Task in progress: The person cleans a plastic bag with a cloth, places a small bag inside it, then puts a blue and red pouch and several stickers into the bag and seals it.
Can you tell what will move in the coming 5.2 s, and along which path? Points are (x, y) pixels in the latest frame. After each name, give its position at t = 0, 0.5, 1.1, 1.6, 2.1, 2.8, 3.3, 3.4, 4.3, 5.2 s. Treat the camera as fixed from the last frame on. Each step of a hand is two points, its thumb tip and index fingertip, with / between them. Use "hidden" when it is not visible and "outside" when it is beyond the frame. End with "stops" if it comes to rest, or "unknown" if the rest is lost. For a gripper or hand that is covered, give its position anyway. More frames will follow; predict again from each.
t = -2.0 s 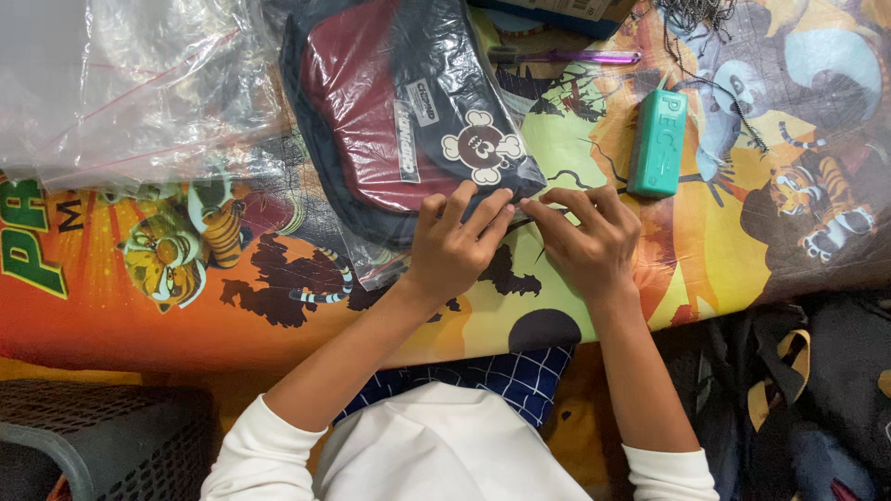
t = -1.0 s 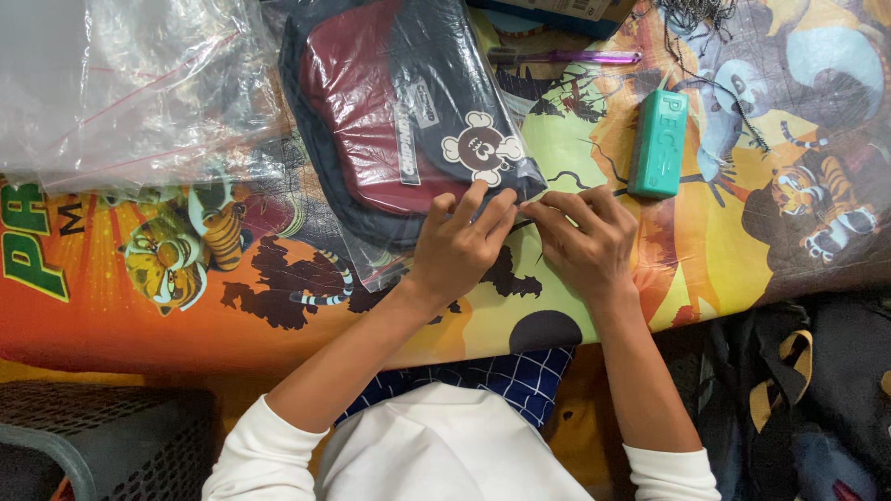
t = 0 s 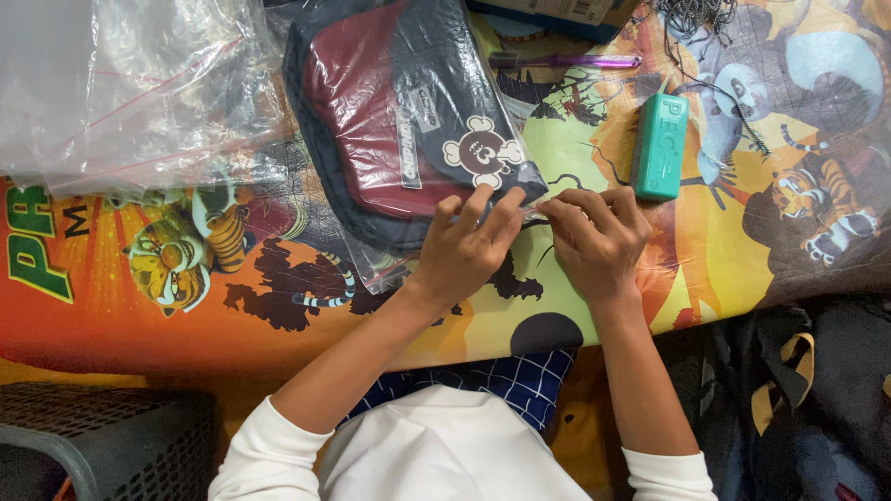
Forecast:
left hand: (516, 212)/(515, 212) (521, 214)/(521, 209) (512, 216)/(504, 219) (500, 213)/(495, 219) (507, 216)/(503, 218) (523, 228)/(514, 210) (511, 225)/(509, 212) (511, 225)/(508, 214) (510, 228)/(502, 224) (505, 220)/(503, 222)
right hand: (558, 198)/(545, 207) (558, 195)/(549, 205) (551, 198)/(541, 209) (556, 196)/(545, 208) (542, 207)/(528, 212) (546, 209)/(535, 214) (546, 205)/(535, 214) (548, 207)/(534, 214) (549, 210)/(533, 216) (542, 207)/(527, 213)

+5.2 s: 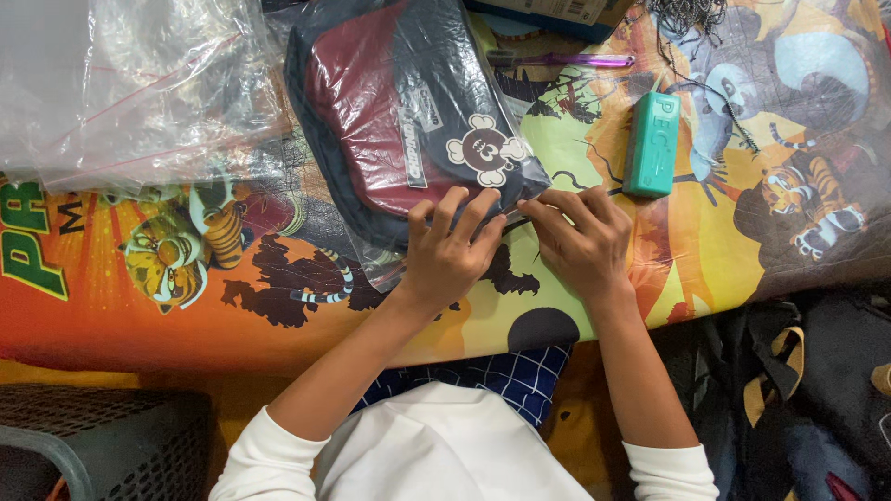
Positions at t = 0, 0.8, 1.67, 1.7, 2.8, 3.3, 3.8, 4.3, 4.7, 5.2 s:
left hand: (502, 216)/(500, 217) (503, 217)/(501, 218) (504, 213)/(501, 213) (504, 213)/(501, 213) (495, 217)/(493, 216) (496, 220)/(493, 227) (494, 213)/(505, 169) (494, 219)/(504, 167) (502, 224)/(505, 168) (498, 223)/(503, 213)

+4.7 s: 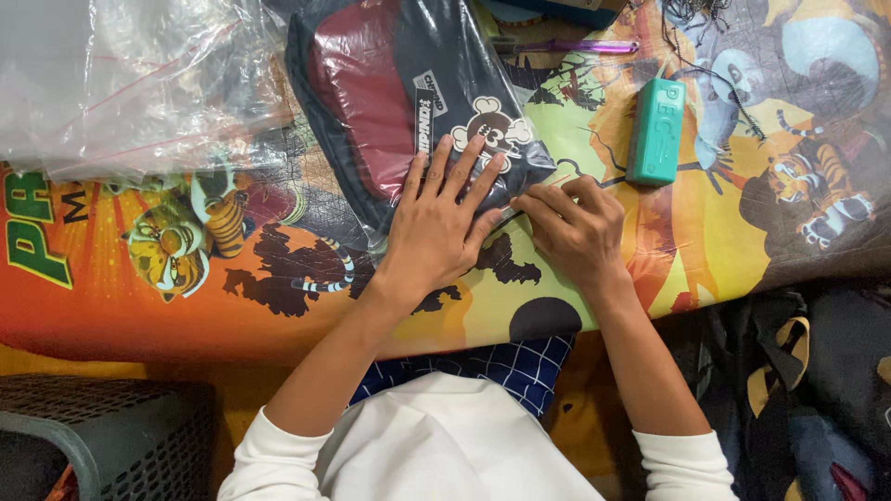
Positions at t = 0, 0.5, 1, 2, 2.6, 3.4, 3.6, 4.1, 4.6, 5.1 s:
left hand: (503, 212)/(506, 155) (498, 211)/(503, 201) (502, 199)/(503, 202) (503, 198)/(502, 202) (507, 194)/(505, 201) (499, 204)/(493, 209) (462, 225)/(458, 228) (369, 257)/(367, 257) (378, 273)/(386, 283) (381, 269)/(379, 292)
right hand: (532, 200)/(518, 203) (538, 198)/(522, 204) (541, 200)/(521, 201) (549, 181)/(535, 188) (554, 182)/(538, 192) (569, 181)/(552, 185) (571, 178)/(555, 184) (567, 178)/(552, 184) stops

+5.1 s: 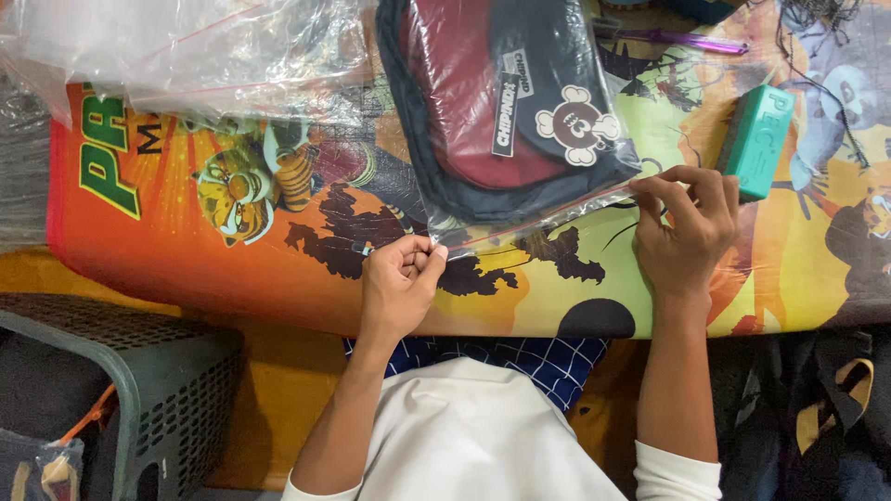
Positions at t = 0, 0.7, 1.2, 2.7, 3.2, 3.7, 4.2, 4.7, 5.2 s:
left hand: (444, 247)/(439, 271) (450, 244)/(449, 265) (454, 246)/(451, 270) (464, 241)/(459, 276) (465, 242)/(462, 277) (465, 240)/(469, 270) (445, 251)/(449, 277) (442, 250)/(450, 270) (449, 252)/(454, 271)
right hand: (657, 182)/(634, 186) (663, 186)/(632, 188) (655, 182)/(630, 190) (640, 187)/(630, 194) (638, 190)/(633, 196) (481, 296)/(484, 274) (460, 254)/(453, 255) (482, 242)/(479, 252) (525, 235)/(520, 243)

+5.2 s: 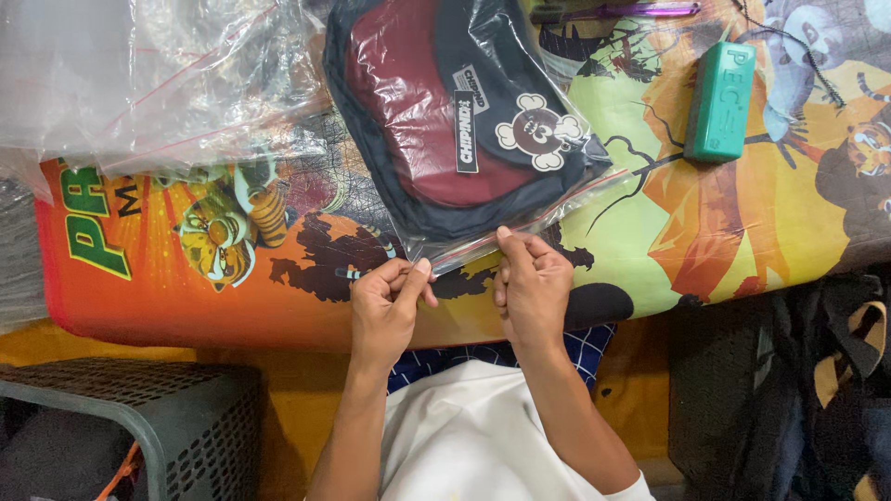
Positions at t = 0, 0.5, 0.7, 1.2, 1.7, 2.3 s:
left hand: (427, 262)/(436, 280) (432, 265)/(441, 282) (431, 266)/(440, 281) (432, 267)/(441, 283) (427, 262)/(436, 276) (455, 183)/(400, 124)
right hand: (501, 233)/(497, 241) (552, 200)/(553, 214) (579, 185)/(580, 199) (604, 169)/(601, 182) (603, 160)/(595, 169) (563, 184)/(554, 198)

